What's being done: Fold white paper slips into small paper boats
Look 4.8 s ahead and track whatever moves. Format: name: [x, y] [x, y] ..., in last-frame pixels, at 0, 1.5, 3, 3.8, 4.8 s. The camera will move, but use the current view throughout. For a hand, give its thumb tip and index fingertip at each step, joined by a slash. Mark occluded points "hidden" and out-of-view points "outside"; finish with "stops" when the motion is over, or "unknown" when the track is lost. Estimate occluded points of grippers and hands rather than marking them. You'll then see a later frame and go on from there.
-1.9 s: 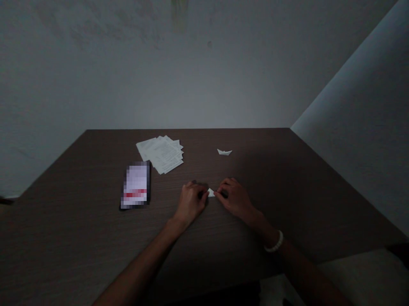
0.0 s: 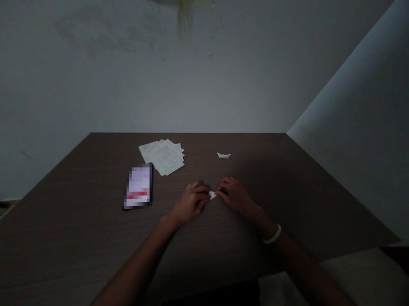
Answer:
left hand: [208, 200]/[213, 201] [208, 200]/[213, 198] [208, 195]/[208, 196] [204, 193]/[207, 195] [206, 191]/[210, 189]
right hand: [216, 193]/[218, 192] [223, 198]/[219, 197] [216, 195]/[215, 197] [212, 195]/[210, 197] [210, 190]/[207, 189]

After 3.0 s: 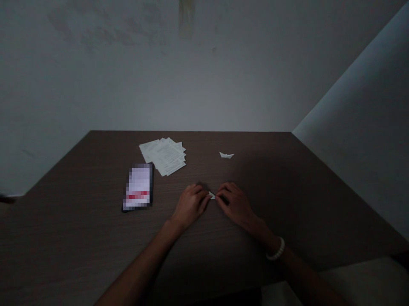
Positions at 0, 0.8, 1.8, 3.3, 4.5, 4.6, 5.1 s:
right hand: [218, 197]/[217, 198] [214, 197]/[212, 199] [212, 191]/[208, 190] [221, 202]/[209, 197] [211, 193]/[211, 191] [211, 194]/[212, 192] [211, 194]/[211, 194]

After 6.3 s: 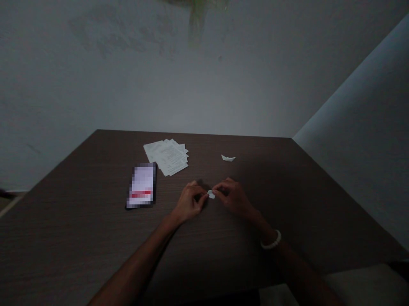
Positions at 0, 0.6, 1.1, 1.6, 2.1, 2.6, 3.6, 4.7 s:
left hand: [209, 195]/[208, 199] [208, 191]/[207, 197] [207, 192]/[205, 198] [209, 191]/[209, 196] [209, 192]/[203, 199] [209, 195]/[212, 195] [211, 204]/[214, 203] [211, 204]/[214, 202]
right hand: [213, 192]/[213, 193] [211, 190]/[211, 192] [213, 188]/[212, 190] [213, 187]/[213, 189] [210, 189]/[209, 191] [217, 190]/[215, 192] [225, 202]/[213, 199] [229, 206]/[218, 202]

